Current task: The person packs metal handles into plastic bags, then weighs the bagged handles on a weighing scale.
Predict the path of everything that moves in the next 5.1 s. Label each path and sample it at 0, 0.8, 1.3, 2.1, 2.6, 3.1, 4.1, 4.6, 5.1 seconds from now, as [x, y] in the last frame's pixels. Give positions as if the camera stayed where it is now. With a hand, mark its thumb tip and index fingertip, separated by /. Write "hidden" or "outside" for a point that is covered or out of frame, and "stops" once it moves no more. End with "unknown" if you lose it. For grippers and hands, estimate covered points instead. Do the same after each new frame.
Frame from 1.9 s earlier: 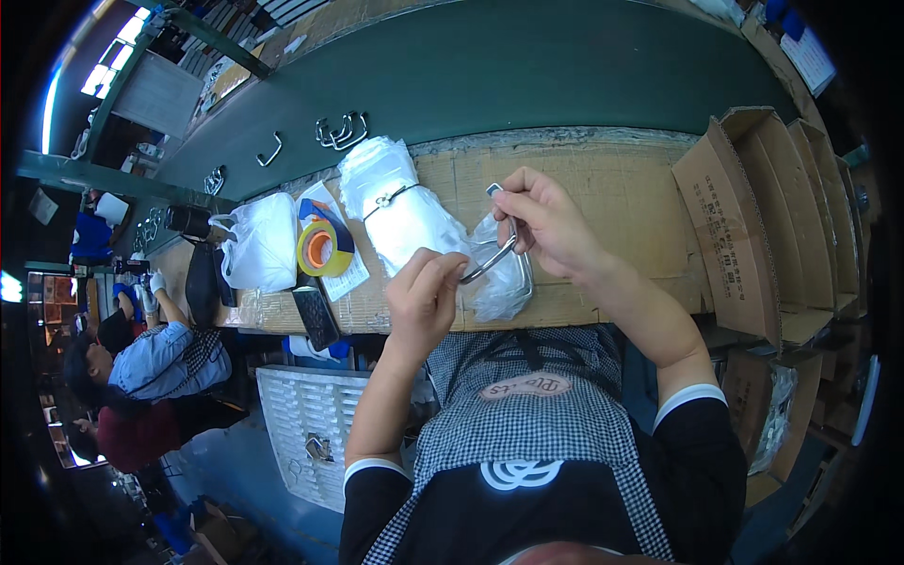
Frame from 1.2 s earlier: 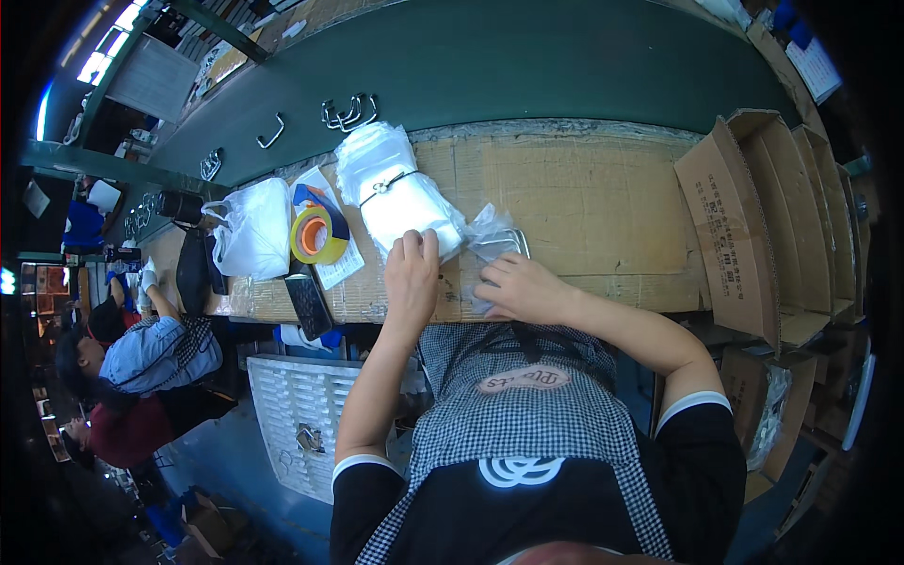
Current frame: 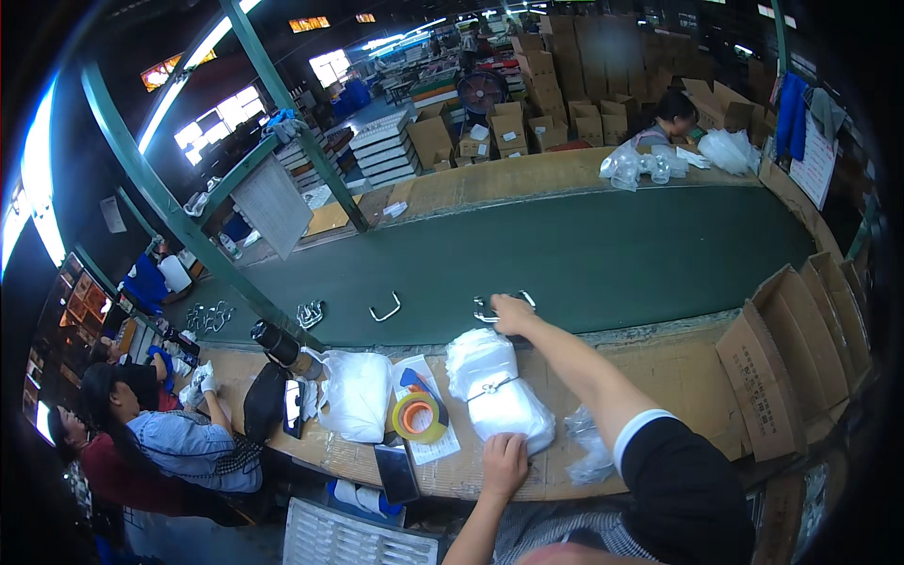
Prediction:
chrome U-shaped handle: [514, 307] [656, 350] [591, 424] [601, 438] hidden hidden hidden hidden hidden
chrome U-shaped handle: [494, 312] [646, 389] [646, 389] [640, 367] [604, 439] [602, 429] hidden hidden hidden
chrome U-shaped handle: [487, 315] [631, 386] [631, 386] [631, 386] [631, 386] [631, 386] [599, 444] [599, 438] [607, 433]
small clear plastic bag: [508, 412] [511, 410] [575, 404] [589, 440] hidden hidden hidden hidden hidden
small clear plastic bag: hidden hidden hidden [515, 412] [539, 417] [586, 441] hidden hidden hidden
small clear plastic bag: hidden hidden hidden hidden hidden hidden [528, 413] [544, 425] [586, 438]
left hand: [522, 443]/[523, 437] [529, 429]/[522, 427] [567, 438]/[566, 442] [522, 437]/[518, 436] [556, 441]/[565, 431] [569, 456]/[570, 450] [545, 434]/[547, 429] [568, 450]/[574, 446] [568, 468]/[570, 454]
right hand: [501, 322]/[497, 308] [650, 339]/[651, 337] [596, 420]/[601, 419] [619, 382]/[623, 369] [607, 390]/[605, 391] [595, 467]/[594, 462] [597, 384]/[598, 387] [608, 387]/[606, 389] [593, 473]/[597, 467]

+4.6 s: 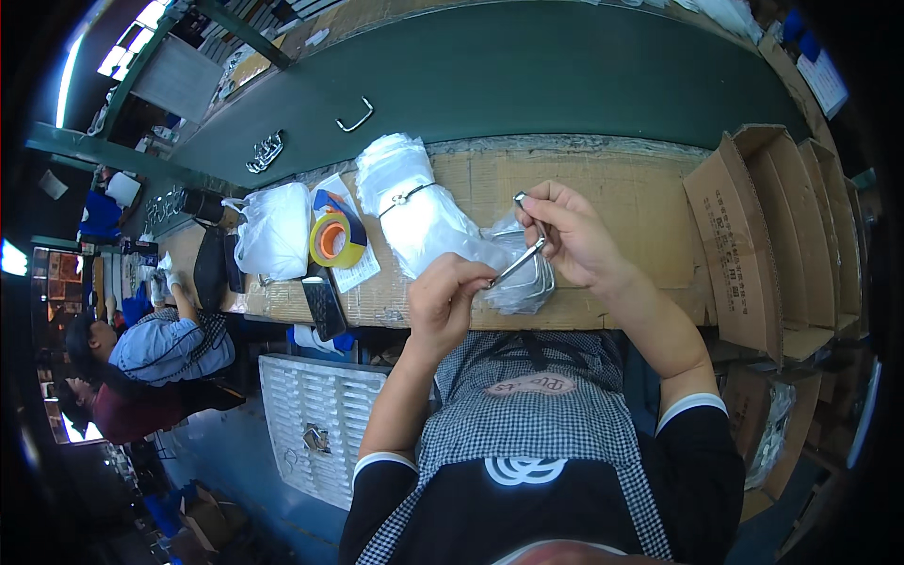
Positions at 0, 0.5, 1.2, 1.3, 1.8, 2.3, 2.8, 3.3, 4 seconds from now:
chrome U-shaped handle: [359, 121] [359, 121] [359, 121] [359, 121] [379, 111] [467, 271] [549, 269] [559, 257] hidden
small clear plastic bag: [445, 240] [507, 260] hidden hidden hidden hidden hidden hidden hidden
small clear plastic bag: hidden hidden [428, 227] [429, 228] [425, 231] [424, 226] [450, 232] [517, 246] hidden
left hand: [479, 273]/[484, 269] [487, 296]/[485, 279] [444, 242]/[437, 227] [446, 246]/[442, 233] [433, 259]/[422, 256] [453, 244]/[456, 240] [488, 263]/[492, 256] [492, 273]/[490, 270] [501, 301]/[509, 278]
right hand: [530, 197]/[529, 200] [518, 305]/[520, 298] [391, 144]/[388, 131] [374, 139]/[373, 120] [405, 121]/[402, 110] [502, 185]/[507, 191] [534, 206]/[538, 215] [517, 303]/[516, 297] [498, 255]/[514, 238]

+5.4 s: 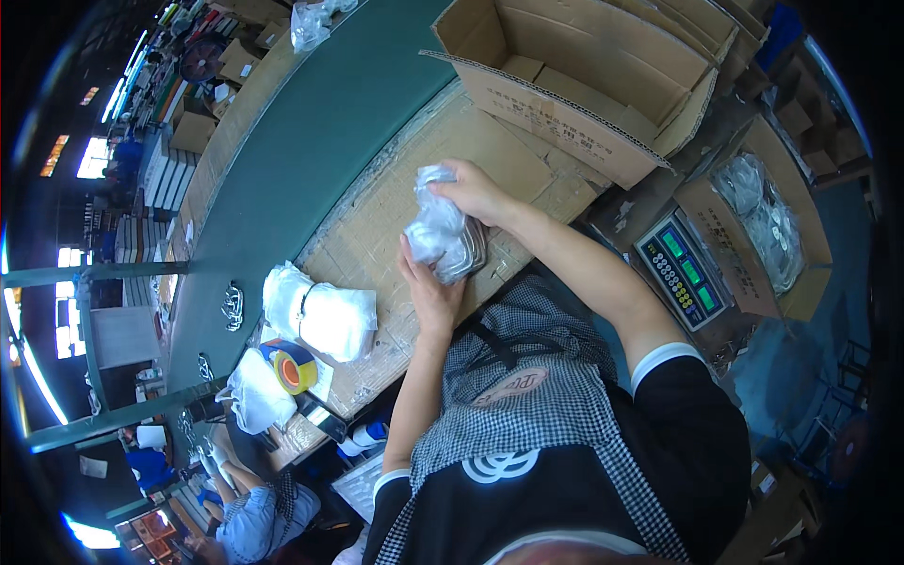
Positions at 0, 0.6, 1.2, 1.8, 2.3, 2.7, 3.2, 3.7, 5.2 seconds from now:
bundle of bagged handles: [445, 230] [806, 197] [759, 198] [759, 198] [759, 198] [759, 198] [768, 231] [731, 217] [691, 259]
bundle of bagged handles: [455, 254] [449, 233] [447, 210] [592, 138] [539, 52] [500, 107] [541, 90] stops
left hand: [462, 269]/[415, 239] [450, 269]/[446, 251] [435, 229]/[437, 216] [545, 159]/[588, 142] [488, 102]/[501, 85] [493, 131]/[512, 115] [667, 182]/[718, 165] [739, 211]/[754, 178] [703, 179]/[721, 135]
right hand: [429, 188]/[427, 179] [788, 200]/[794, 180] [733, 150]/[734, 119] [588, 120]/[587, 98] [551, 37]/[541, 36] [499, 100]/[498, 99] [791, 249]/[800, 232] [749, 220]/[767, 199] [786, 225]/[783, 223]

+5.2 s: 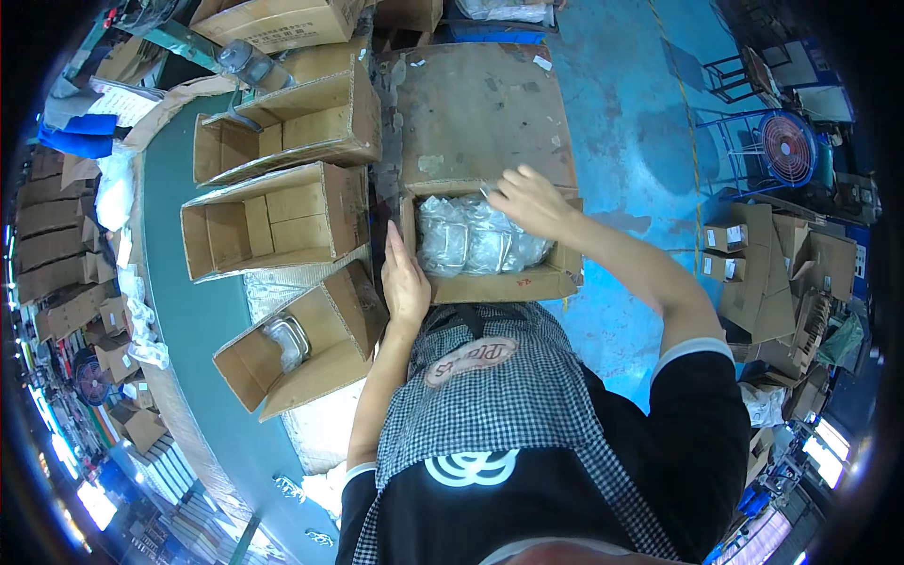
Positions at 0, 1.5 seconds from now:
left hand: [413, 260]/[393, 222] [458, 305]/[440, 250]
right hand: [506, 204]/[503, 204] [555, 244]/[569, 218]

